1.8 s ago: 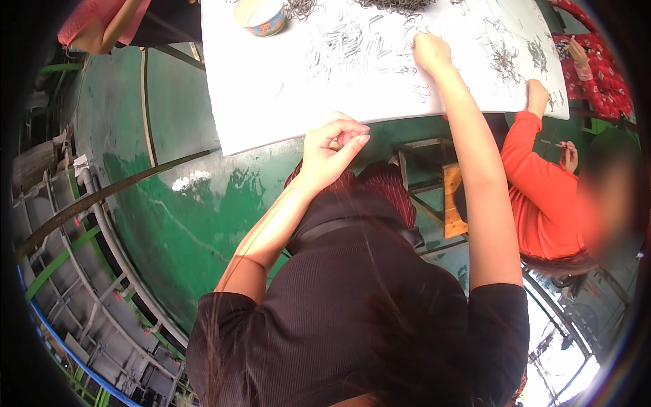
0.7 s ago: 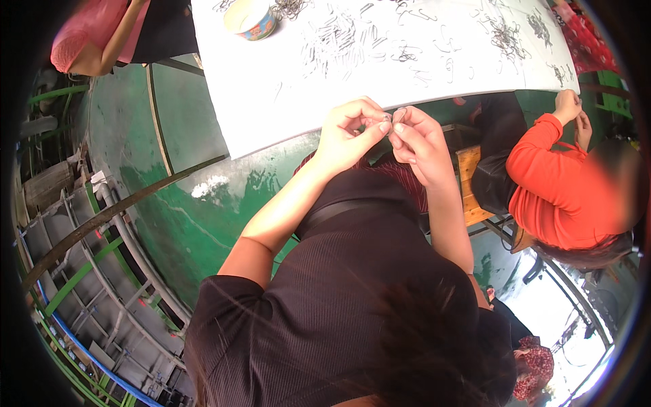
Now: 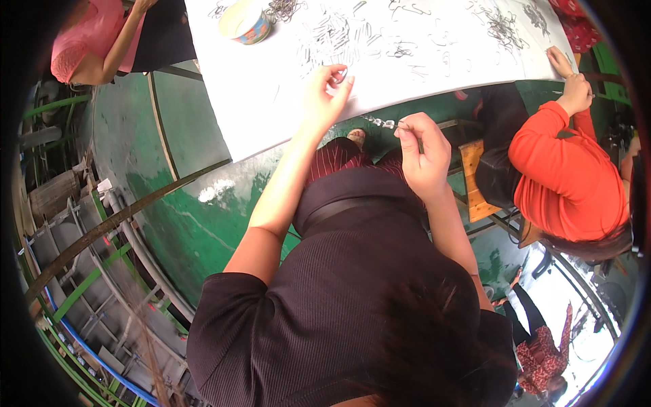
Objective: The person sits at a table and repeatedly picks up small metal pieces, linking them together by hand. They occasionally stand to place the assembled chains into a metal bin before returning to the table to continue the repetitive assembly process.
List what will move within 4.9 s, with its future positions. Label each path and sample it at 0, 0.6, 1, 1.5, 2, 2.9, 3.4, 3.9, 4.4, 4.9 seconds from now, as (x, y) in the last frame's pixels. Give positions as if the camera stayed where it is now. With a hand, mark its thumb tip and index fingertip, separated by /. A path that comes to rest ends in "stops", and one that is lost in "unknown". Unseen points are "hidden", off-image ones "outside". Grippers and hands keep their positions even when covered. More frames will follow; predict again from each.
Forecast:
chain of metal hooks and clips: (384, 123) (380, 133) (387, 125) (388, 115) (380, 137) (376, 139) (377, 124) (399, 121) (405, 121) (393, 110)
flat silver metal clip: hidden (357, 77) (387, 104) hidden hidden hidden hidden hidden hidden hidden
flat silver metal clip: hidden hidden hidden hidden hidden hidden hidden hidden (372, 60) (385, 73)
small wire hook: hidden hidden hidden hidden hidden (409, 44) (397, 121) hidden hidden hidden
left hand: (350, 84)/(345, 71) (352, 80)/(349, 82) (383, 118)/(382, 113) (388, 123)/(381, 117) (392, 143)/(387, 138) (389, 140)/(385, 135) (389, 129)/(386, 122) (374, 92)/(369, 81) (372, 61)/(366, 57) (378, 83)/(375, 75)
right hand: (402, 128)/(404, 126) (391, 135)/(394, 134) (388, 130)/(390, 125) (429, 74)/(429, 65) (412, 44)/(417, 42) (409, 38)/(407, 44) (408, 113)/(402, 119) (418, 122)/(418, 124) (426, 122)/(424, 124) (405, 110)/(404, 109)

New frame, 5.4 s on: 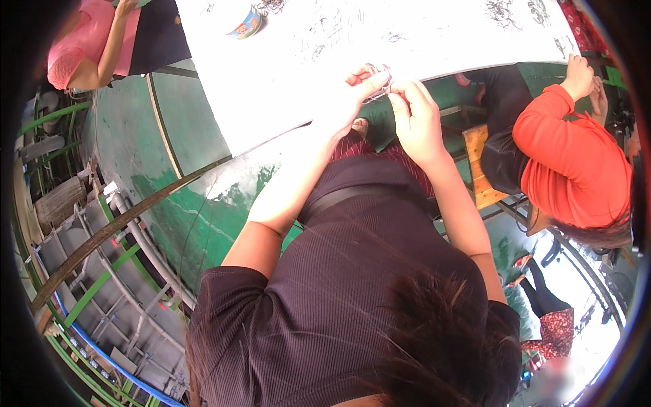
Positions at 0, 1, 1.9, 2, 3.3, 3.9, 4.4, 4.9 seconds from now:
chain of metal hooks and clips: (378, 96) (366, 93) (379, 86) (377, 86) (380, 95) (374, 95) (366, 91) (403, 85)
small wire hook: hidden hidden hidden hidden hidden (405, 27) (380, 79) hidden
left hand: (381, 78)/(383, 74) (377, 97)/(373, 88) (380, 91)/(378, 76) (380, 92)/(379, 77) (374, 98)/(386, 90) (370, 98)/(382, 89) (363, 74)/(372, 62) (393, 95)/(402, 81)
right hand: (393, 94)/(393, 91) (398, 27)/(398, 22) (400, 65)/(398, 68) (404, 67)/(402, 69) (394, 25)/(401, 26) (398, 21)/(399, 25) (388, 79)/(389, 73) (404, 88)/(410, 83)

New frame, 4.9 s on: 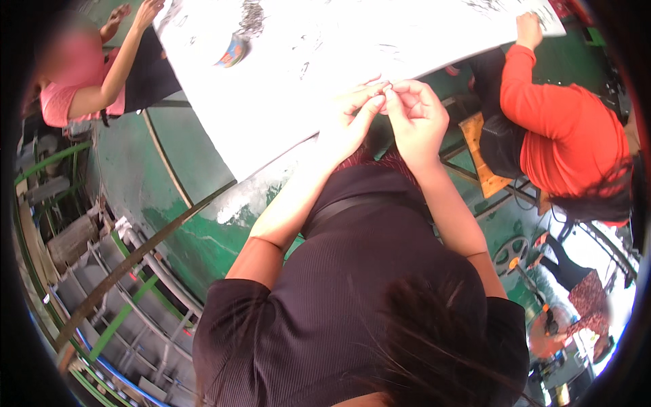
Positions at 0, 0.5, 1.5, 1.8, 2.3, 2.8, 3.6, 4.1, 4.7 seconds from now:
chain of metal hooks and clips: (386, 90) (445, 122) (479, 359) (454, 394) outside outside (432, 382) (432, 382) hidden
left hand: (377, 101)/(384, 86) (440, 143)/(447, 128) outside outside (535, 236)/(539, 256) (374, 137)/(378, 135) (391, 140)/(397, 134) (393, 154)/(396, 149) (351, 100)/(350, 85)
right hand: (386, 93)/(390, 88) (457, 139)/(468, 145) outside outside outside outside (406, 333)/(403, 331) (414, 235)/(421, 236) (430, 188)/(432, 186)

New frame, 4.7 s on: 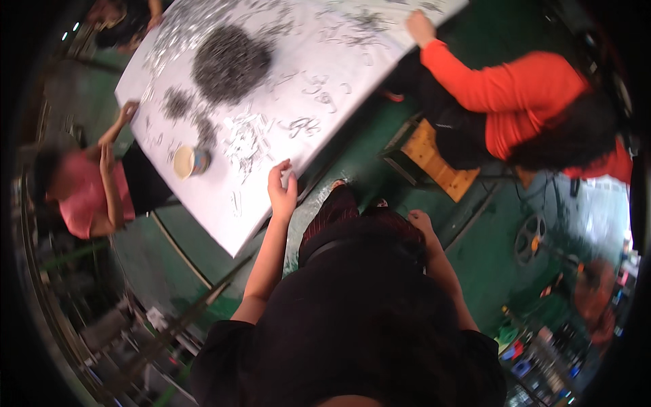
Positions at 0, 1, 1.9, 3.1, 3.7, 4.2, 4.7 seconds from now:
short chain of metal hooks and clips: hidden hidden hidden (296, 98) (332, 92) (324, 113) (309, 122)
flat silver metal clip: hidden hidden hidden hidden (262, 135) (253, 142) (298, 130)
left hand: (293, 175)/(288, 163) (262, 169)/(250, 167) (258, 168)/(242, 168) (272, 144)/(264, 140) (264, 139)/(257, 139) (255, 146)/(251, 140) (299, 136)/(295, 128)
right hand: (406, 216)/(409, 212) (280, 147)/(270, 133) (276, 108)/(264, 98) (299, 95)/(300, 92) (330, 82)/(329, 84) (323, 107)/(324, 110) (313, 114)/(312, 117)

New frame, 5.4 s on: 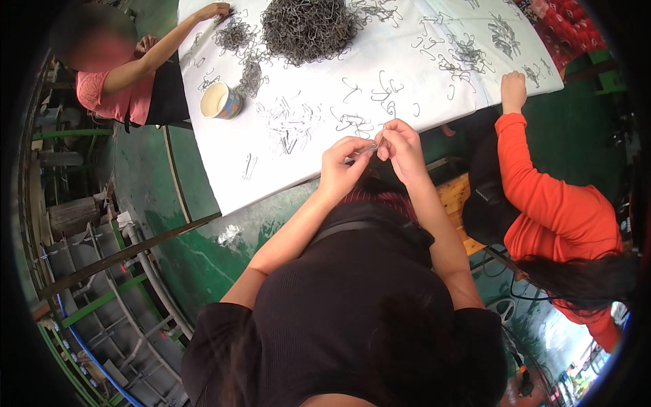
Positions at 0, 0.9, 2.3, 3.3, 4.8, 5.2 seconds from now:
short chain of metal hooks and clips: (370, 150) (383, 155) (389, 154) (356, 164) (367, 182) (359, 168)
left hand: (368, 154)/(370, 143) (310, 112)/(307, 106) (385, 144)/(387, 142) (354, 164)/(357, 164) (365, 182)/(366, 180) (357, 169)/(360, 168)
right hand: (385, 131)/(385, 134) (386, 158)/(389, 157) (388, 157)/(392, 156) (390, 96)/(396, 77) (381, 46)/(385, 46) (369, 119)/(374, 123)

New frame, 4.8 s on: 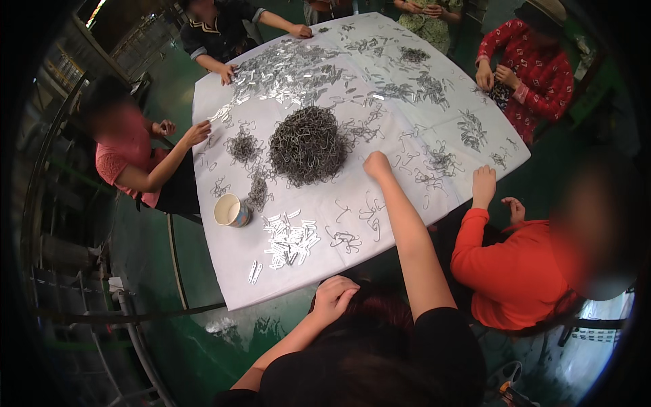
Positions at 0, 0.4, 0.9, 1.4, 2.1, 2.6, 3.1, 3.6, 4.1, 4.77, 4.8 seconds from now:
short chain of metal hooks and clips: (355, 289) (349, 279) (355, 264) (366, 261) (371, 275) (371, 281) (363, 279) (365, 267) (353, 277) (346, 277) (344, 277)
small wire hook: (342, 211) (342, 211) (342, 211) (342, 211) (342, 211) (342, 211) (342, 211) (342, 211) (342, 211) (324, 206) (321, 205)
left hand: (353, 289)/(354, 287) (347, 280)/(349, 279) (351, 264)/(352, 264) (361, 266)/(363, 261) (370, 282)/(368, 265) (305, 231)/(304, 220) (307, 225)/(303, 223) (361, 259)/(360, 259) (355, 279)/(351, 278) (345, 278)/(343, 277) (345, 279)/(343, 277)
right hand: (363, 163)/(366, 162) (355, 237)/(359, 240) (356, 269)/(360, 272) (364, 265)/(371, 267) (372, 276)/(381, 276) (371, 282)/(378, 282) (364, 280)/(371, 280) (368, 272)/(375, 271) (377, 248)/(379, 236) (324, 204)/(327, 205) (326, 207)/(329, 208)

